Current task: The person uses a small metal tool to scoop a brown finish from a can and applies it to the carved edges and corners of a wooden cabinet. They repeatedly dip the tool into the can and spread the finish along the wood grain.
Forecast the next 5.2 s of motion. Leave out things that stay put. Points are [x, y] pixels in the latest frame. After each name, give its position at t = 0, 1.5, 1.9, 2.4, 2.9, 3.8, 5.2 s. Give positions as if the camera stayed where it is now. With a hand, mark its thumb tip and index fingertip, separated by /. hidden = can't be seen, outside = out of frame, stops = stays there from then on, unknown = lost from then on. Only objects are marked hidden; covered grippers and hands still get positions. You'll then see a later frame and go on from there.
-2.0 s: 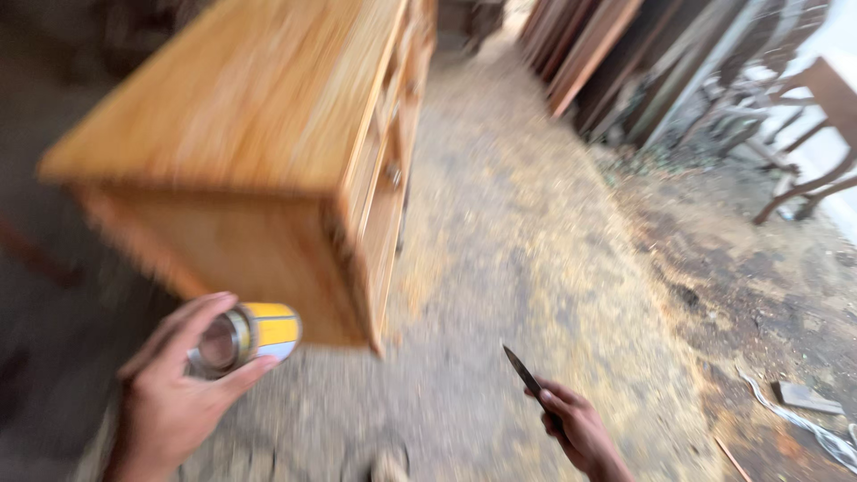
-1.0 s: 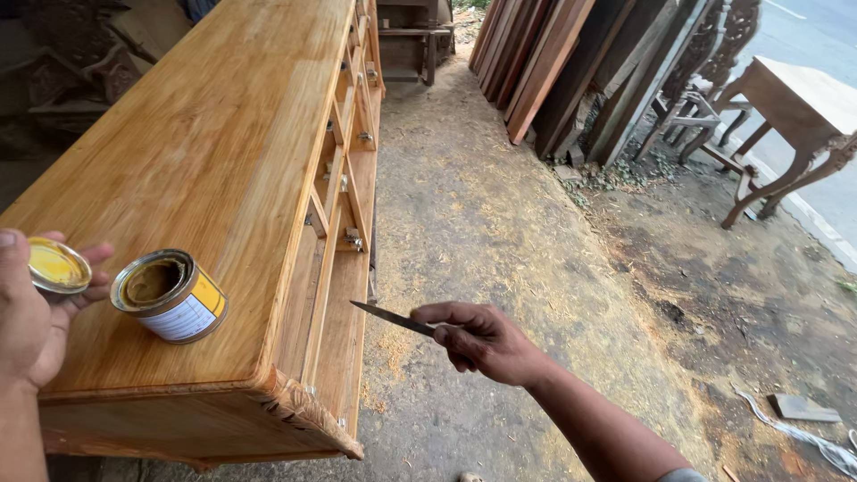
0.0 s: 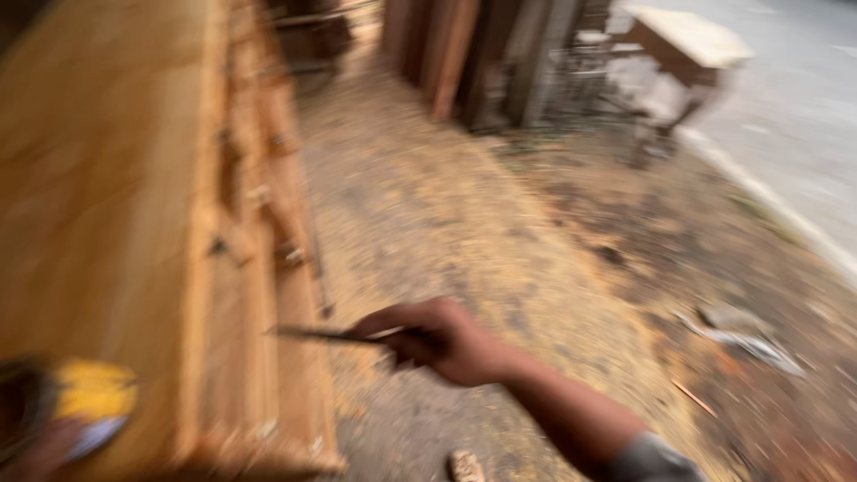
small tin can with yellow label: [64, 406] outside outside outside outside outside outside
small metal knife: [341, 336] outside outside outside outside outside [259, 403]
left hand: [97, 356]/[3, 324] outside outside outside outside outside outside
right hand: [388, 341]/[354, 325] outside outside outside outside outside [245, 440]/[265, 424]

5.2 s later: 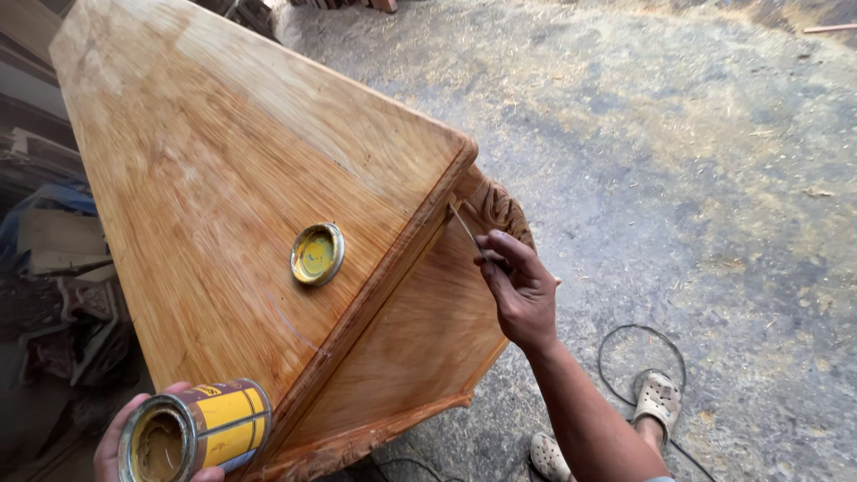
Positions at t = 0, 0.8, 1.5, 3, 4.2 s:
small tin can with yellow label: [195, 431] [166, 443] [161, 455] [172, 462] [177, 464]
small metal knife: [471, 234] [462, 243] [463, 234] [446, 254] [436, 276]
left hand: [209, 475]/[151, 406] outside/[124, 410] [138, 480]/[105, 416] outside/[115, 437] [188, 474]/[117, 435]
right hand: [486, 272]/[491, 242] [482, 269]/[487, 238] [489, 268]/[486, 240] [473, 279]/[462, 256] [445, 308]/[463, 269]

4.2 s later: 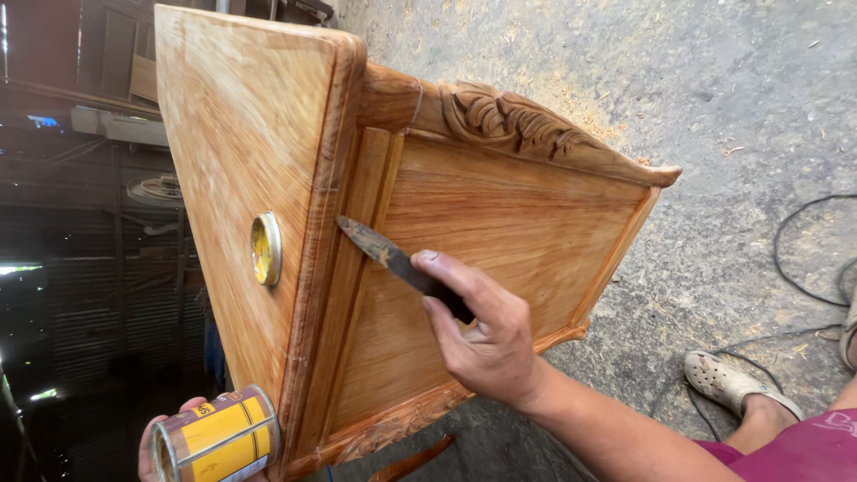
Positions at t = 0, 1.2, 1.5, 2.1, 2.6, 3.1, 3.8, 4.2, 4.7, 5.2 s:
small tin can with yellow label: [214, 439] [207, 442] [204, 439] [171, 464] outside outside outside outside [65, 434] [208, 411]
small metal knife: [402, 266] [397, 277] [393, 291] [421, 294] outside outside outside outside [480, 316] [434, 250]
left hand: [217, 451]/[168, 412] [201, 451]/[156, 416] [202, 445]/[151, 413] outside/[121, 439] outside outside outside outside/[299, 477] [77, 469]/[38, 423] [161, 464]/[151, 386]
right hand: [424, 303]/[429, 258] [423, 314]/[421, 274] [424, 329]/[413, 285] [471, 340]/[454, 289] outside outside outside outside [552, 390]/[519, 340] [501, 320]/[487, 288]

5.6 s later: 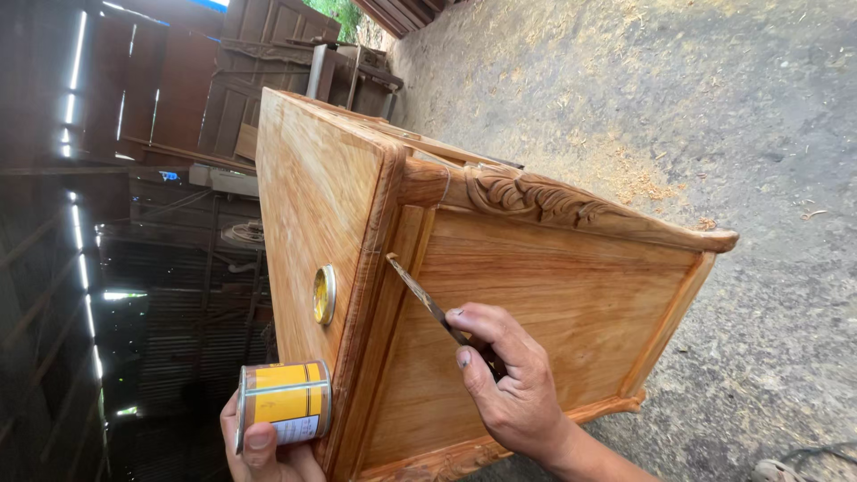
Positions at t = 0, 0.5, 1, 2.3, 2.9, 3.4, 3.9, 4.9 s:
small metal knife: [433, 308] [439, 324] [426, 324] [443, 272] [427, 264] [440, 260] [421, 330] [451, 265]
left hand: [258, 410]/[260, 383] [264, 408]/[265, 380] [265, 403]/[265, 380] [269, 406]/[265, 375] [254, 407]/[270, 369] [257, 412]/[276, 372] [265, 408]/[275, 366] [263, 418]/[267, 369]
right hand: [463, 353]/[454, 322] [462, 361]/[457, 322] [445, 370]/[434, 337] [488, 302]/[472, 271] [487, 291]/[460, 265] [490, 292]/[466, 259] [451, 362]/[438, 310] [495, 302]/[480, 264]

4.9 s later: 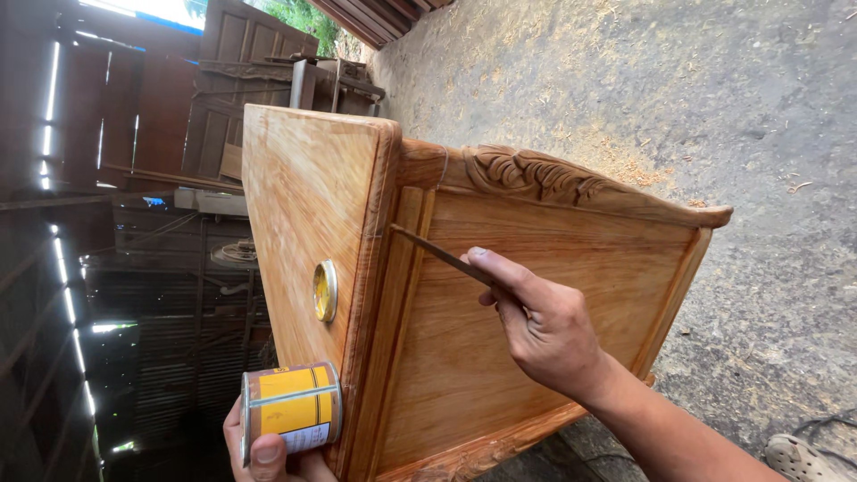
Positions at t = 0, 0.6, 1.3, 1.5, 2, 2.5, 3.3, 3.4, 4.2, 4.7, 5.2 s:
small metal knife: [449, 258] [446, 261] [435, 276] [434, 294] [414, 309] [423, 302] [440, 302] [438, 299] [392, 314] [396, 326] [433, 279]
right hand: [496, 294]/[478, 254] [502, 281]/[477, 252] [507, 302]/[472, 268] [490, 321]/[466, 278] [440, 357]/[434, 300] [457, 347]/[446, 300] [472, 334]/[471, 285] [474, 330]/[467, 288] [431, 375]/[415, 340] [442, 377]/[424, 331] [481, 315]/[463, 282]

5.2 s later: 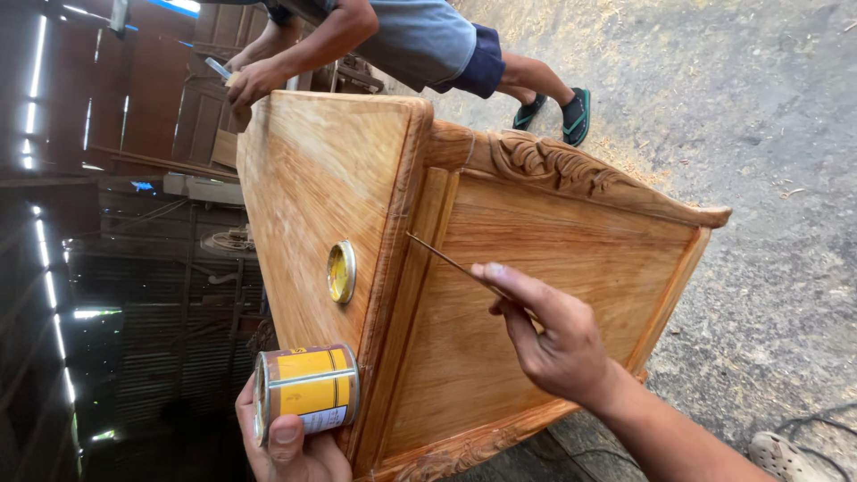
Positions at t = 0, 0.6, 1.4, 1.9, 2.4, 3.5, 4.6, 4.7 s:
small tin can with yellow label: [307, 390] [307, 395] [280, 377] [230, 386] [243, 390] outside outside outside
small metal knife: [455, 265] [485, 259] [486, 275] [474, 304] [467, 271] outside outside outside
left hand: [284, 406]/[279, 365] [285, 415]/[280, 370] [266, 407]/[256, 346] [239, 410]/[228, 353] [237, 419]/[227, 356] outside outside/[372, 479] outside/[374, 478]
right hand: [502, 303]/[488, 270] [522, 285]/[503, 249] [527, 310]/[517, 253] [506, 359]/[488, 309] [491, 313]/[487, 275] outside outside outside

